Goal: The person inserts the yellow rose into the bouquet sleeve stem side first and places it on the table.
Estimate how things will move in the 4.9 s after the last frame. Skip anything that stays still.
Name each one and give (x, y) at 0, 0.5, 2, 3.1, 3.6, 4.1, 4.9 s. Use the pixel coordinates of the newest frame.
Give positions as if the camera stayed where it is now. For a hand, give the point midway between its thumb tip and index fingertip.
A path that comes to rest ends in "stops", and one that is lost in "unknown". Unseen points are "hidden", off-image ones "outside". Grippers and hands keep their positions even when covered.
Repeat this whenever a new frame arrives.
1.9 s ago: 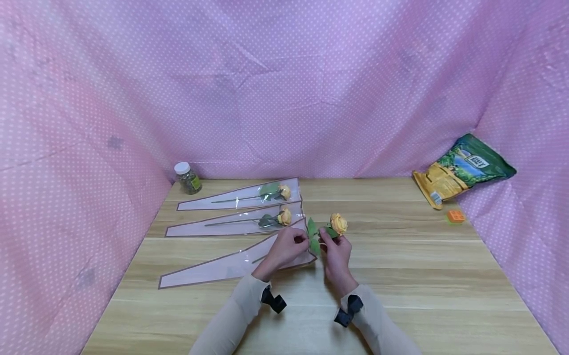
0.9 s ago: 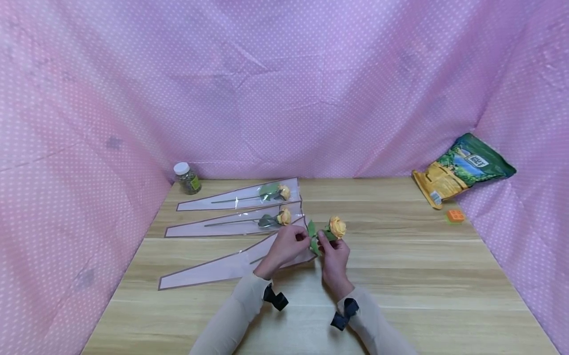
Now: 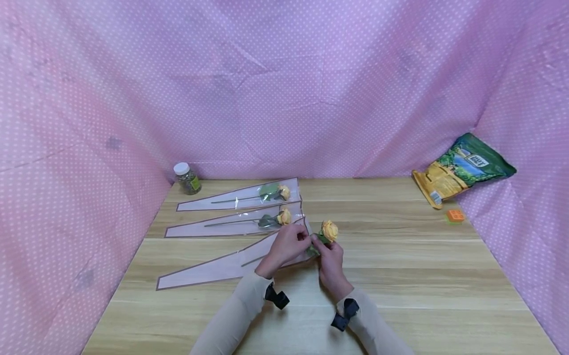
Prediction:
yellow rose: (329, 231) (329, 225) (321, 228) (321, 227) (319, 229) (319, 229) (309, 236)
left hand: (308, 244) (305, 243) (307, 240) (293, 244) stops

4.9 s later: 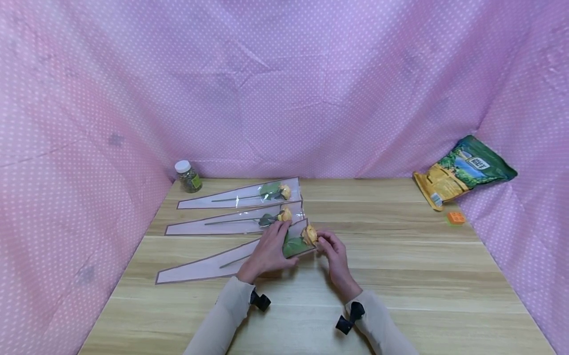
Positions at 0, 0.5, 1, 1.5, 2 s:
yellow rose: (309, 236) (300, 242) (290, 245) (285, 248) (288, 250)
right hand: (317, 238) (311, 242) (301, 246) (307, 245) (302, 254)

